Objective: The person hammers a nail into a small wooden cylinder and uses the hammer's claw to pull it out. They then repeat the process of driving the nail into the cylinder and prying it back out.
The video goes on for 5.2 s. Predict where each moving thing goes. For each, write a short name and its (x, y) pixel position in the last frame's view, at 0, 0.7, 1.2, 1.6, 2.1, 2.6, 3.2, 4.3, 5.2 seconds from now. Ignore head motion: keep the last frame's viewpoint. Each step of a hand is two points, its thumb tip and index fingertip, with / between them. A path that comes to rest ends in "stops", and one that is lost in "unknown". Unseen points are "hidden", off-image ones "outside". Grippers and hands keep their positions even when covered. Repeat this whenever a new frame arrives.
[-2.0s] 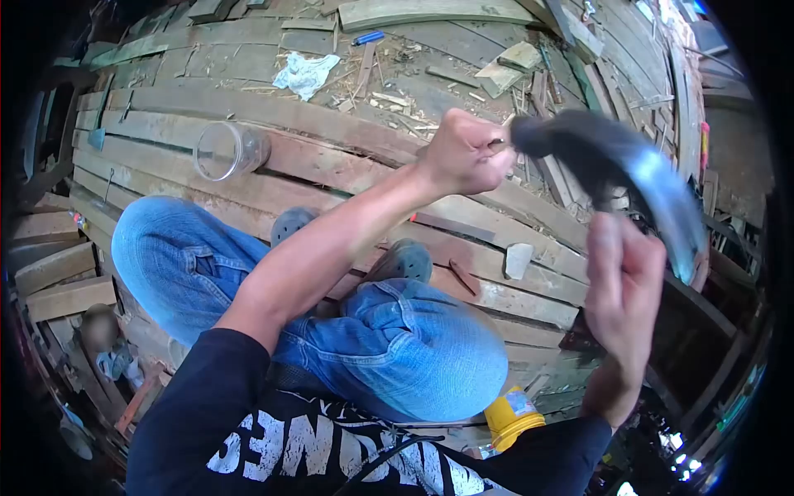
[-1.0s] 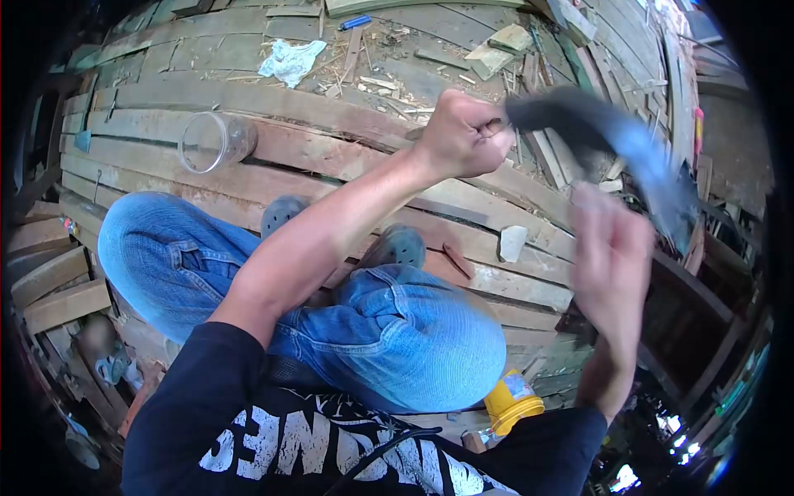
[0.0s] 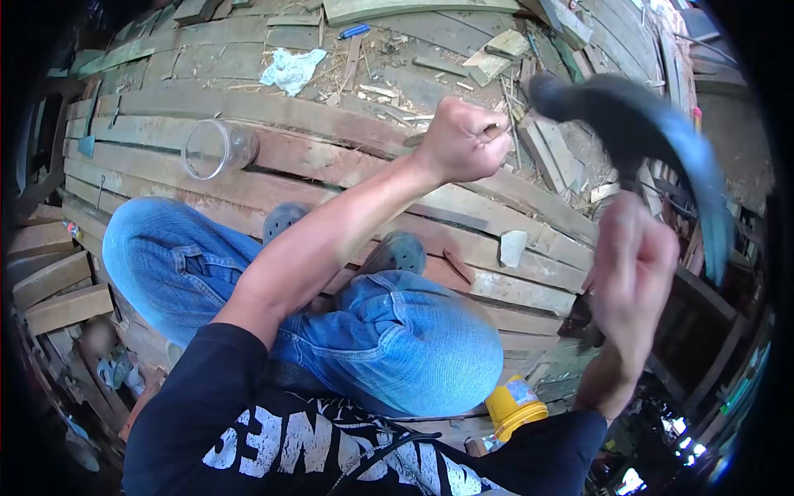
claw hammer: (630, 180) (587, 174) (621, 188) (548, 228) (484, 237) (459, 235) (468, 225) stops
blade tool with cylindrical wooden handle: hidden hidden hidden (459, 135) (436, 130) (434, 141) (433, 146) (500, 180) (508, 215)
long metal nail: (491, 129) (482, 126) (481, 121) (478, 134) (460, 127) (448, 52) (342, 63) hidden (427, 173)
left hand: (498, 133)/(475, 139) (498, 127)/(471, 136) (484, 122)/(472, 131) (488, 140)/(471, 134) (463, 136)/(453, 129) (473, 107)/(468, 120) (373, 57)/(401, 77) (313, 130)/(333, 155) (418, 189)/(409, 180)
right hand: (617, 195)/(602, 247) (562, 194)/(575, 213) (619, 191)/(596, 245) (549, 220)/(542, 260) (479, 231)/(477, 245) (456, 234)/(462, 247) (479, 206)/(481, 171) (494, 145)/(490, 174) (580, 212)/(560, 237)

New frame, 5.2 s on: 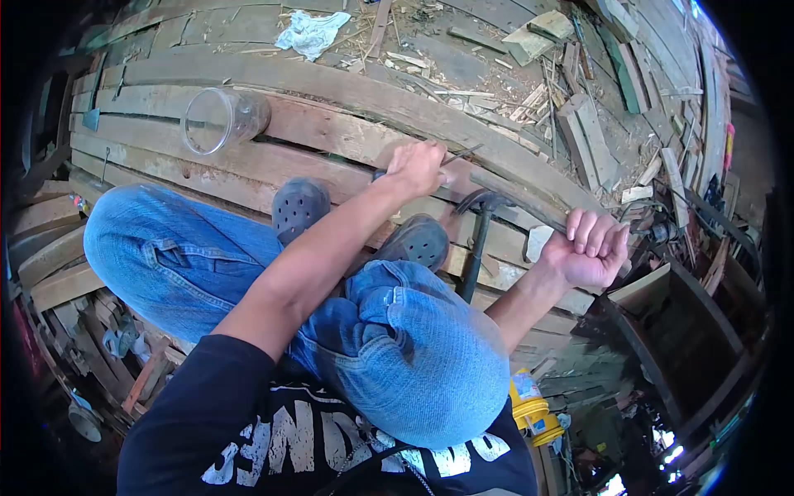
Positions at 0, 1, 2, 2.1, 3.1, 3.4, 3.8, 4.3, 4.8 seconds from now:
blade tool with cylindrical wooden handle: (552, 221) (539, 213) (478, 142) (477, 142) hidden hidden (486, 134) stops
long metal nail: (459, 155) (475, 68) (480, 104) (477, 100) (541, 108) (530, 102) (537, 94) (540, 88) (542, 81)
left hand: (448, 173)/(438, 162) (451, 102)/(455, 87) (490, 113)/(492, 102) (488, 111)/(490, 97) (546, 108)/(532, 140) (485, 82)/(502, 130) (506, 60)/(506, 119) (504, 49)/(510, 115) (520, 45)/(512, 106)
right hand: (630, 230)/(605, 255) (528, 164)/(523, 196) (451, 115)/(467, 133) (449, 117)/(467, 133) (462, 115)/(470, 130) (461, 112)/(475, 117) (463, 111)/(475, 118) stops

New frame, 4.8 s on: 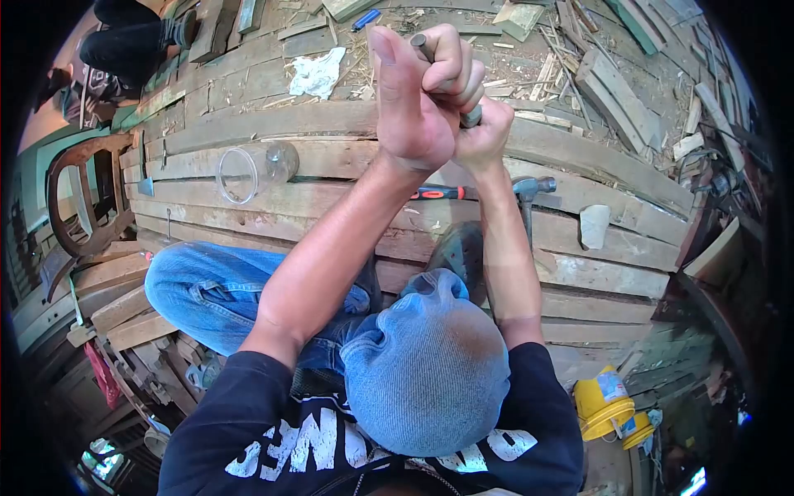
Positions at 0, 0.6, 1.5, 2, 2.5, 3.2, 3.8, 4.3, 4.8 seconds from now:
blade tool with cylindrical wooden handle: (470, 117) hidden hidden hidden (429, 82) (505, 134) (521, 119) (538, 112) (552, 134)
long metal nail: (422, 45) (445, 50) (447, 51) (457, 33) (456, 39) (456, 49) (485, 15) (518, 8) (517, 13)
left hand: (339, 35)/(429, 84) (511, 62)/(447, 92) (485, 59)/(432, 88) (486, 46)/(440, 72) (396, 5)/outside (502, 56)/(458, 85) (526, 37)/(483, 49) (544, 44)/(519, 43) (564, 62)/(549, 70)
right hand: (440, 104)/(452, 106) (435, 108)/(450, 99) (438, 123)/(469, 77) (496, 142)/(519, 125) (518, 346)/(519, 360) (548, 333)/(530, 338) (548, 326)/(530, 343) (552, 322)/(535, 336) (538, 324)/(527, 340)

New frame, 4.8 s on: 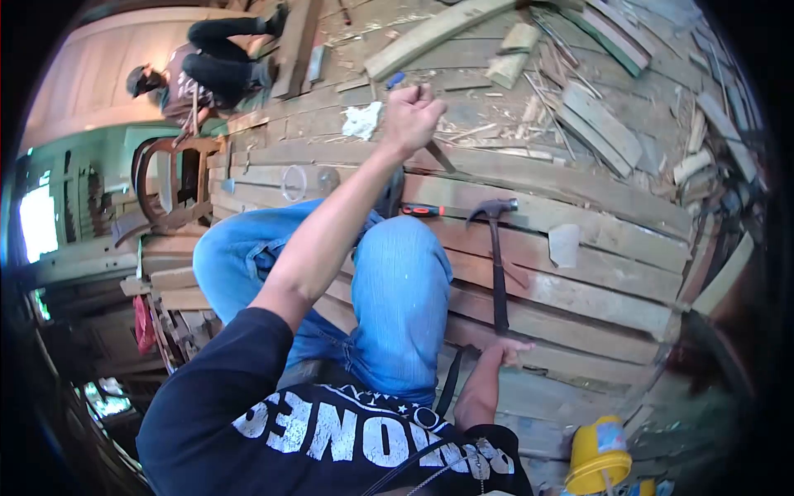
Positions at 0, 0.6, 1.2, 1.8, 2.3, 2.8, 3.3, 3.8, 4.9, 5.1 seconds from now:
blade tool with cylindrical wooden handle: (433, 149) (415, 150) (400, 143) hidden hidden hidden hidden (365, 175) (388, 147) (369, 167)
long metal nail: (397, 86) (399, 89) (390, 86) (378, 94) (350, 104) (353, 116) (334, 132) (340, 128) (347, 115) (348, 112)
chisel with red and black handle: (423, 210) (423, 210) hidden hidden hidden hidden hidden hidden (549, 220) (531, 229)
left hand: (440, 102)/(419, 112) (420, 97)/(398, 110) (413, 94)/(386, 105) (400, 104)/(378, 116) (375, 107)/(354, 124) (375, 121)/(355, 136) (356, 132)/(342, 148) (360, 130)/(343, 144) (377, 108)/(378, 108) (364, 118)/(354, 131)
right hand: (527, 349)/(517, 364) (529, 336)/(521, 350) (536, 306)/(533, 318) (538, 258)/(542, 261) (536, 263)/(540, 262) (527, 302)/(534, 303) (429, 237)/(433, 221) (452, 231)/(456, 216) (533, 216)/(538, 214) (522, 216)/(528, 212)

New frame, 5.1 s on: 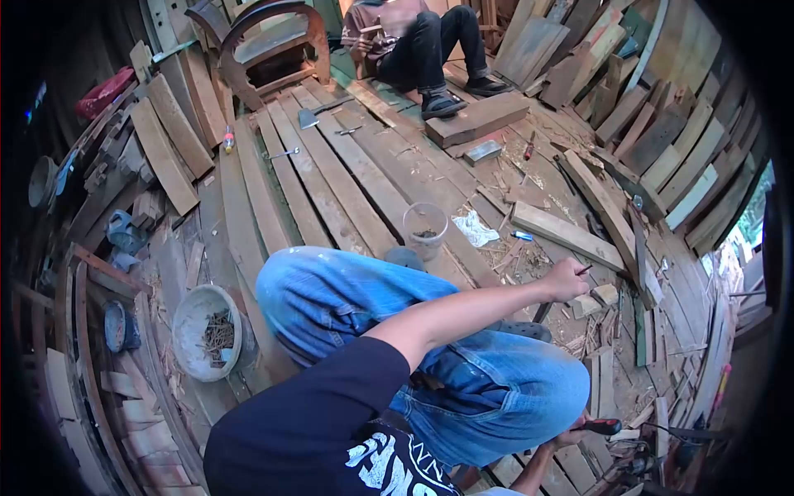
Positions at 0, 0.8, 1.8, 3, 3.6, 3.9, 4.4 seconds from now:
blade tool with cylindrical wooden handle: (543, 310) (537, 304) (526, 299) (516, 238) (503, 252) (503, 248) (496, 255)
long metal nail: (583, 270) (563, 256) (551, 254) (514, 187) (533, 187) (534, 183) (522, 189)
chisel with red and black handle: (599, 427) (580, 351) (538, 271) (529, 260) stops
left hand: (585, 286)/(571, 283) (571, 272)/(554, 271) (560, 266)/(542, 267) (527, 181)/(518, 211) (537, 197)/(521, 218) (535, 188)/(520, 207) (515, 179)/(511, 209)
right hand: (586, 416)/(585, 415) (583, 369)/(575, 371) (558, 295)/(560, 291) (529, 225)/(512, 230) (516, 226)/(493, 243) (515, 222)/(497, 239) (510, 225)/(488, 222)

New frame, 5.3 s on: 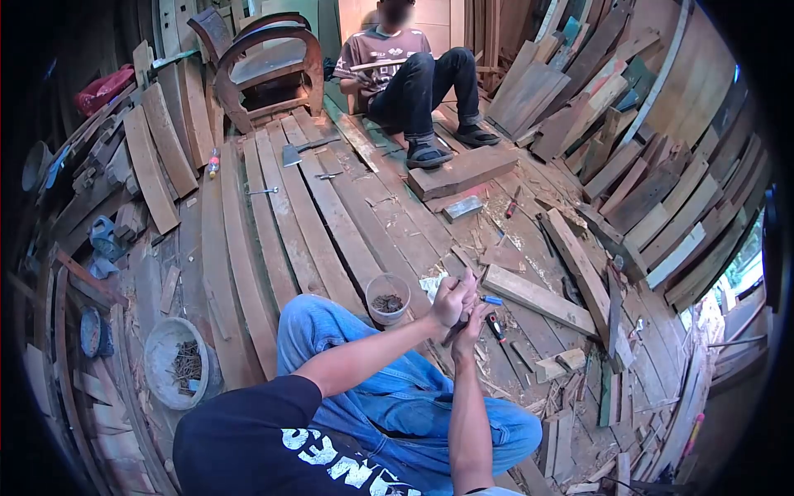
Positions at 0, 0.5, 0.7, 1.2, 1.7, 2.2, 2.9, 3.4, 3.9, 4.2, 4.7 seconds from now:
claw hammer: hidden hidden hidden hidden hidden hidden hidden hidden (595, 392) (483, 342) (459, 336)
long metal nail: (483, 275) (478, 277) (480, 271) (483, 272) (479, 270) (457, 266) (456, 266) (459, 267) (468, 264) (461, 265) (462, 262)
left hand: (469, 272)/(462, 300) (486, 292)/(474, 315) (477, 281)/(469, 306) (473, 276)/(467, 302) (471, 277)/(465, 301) (467, 275)/(460, 304) (468, 274)/(464, 303) (465, 275)/(460, 305) (461, 272)/(456, 298) (460, 272)/(458, 305) (467, 275)/(464, 306)
right hand: (489, 306)/(461, 300) (477, 303)/(465, 303) (504, 312)/(502, 308) (491, 448)/(444, 423) (464, 405)/(442, 403) (571, 421)/(567, 420) (539, 446)/(530, 454) (545, 443)/(536, 452) (584, 385)/(582, 373) (473, 336)/(477, 314) (450, 326)/(456, 324)

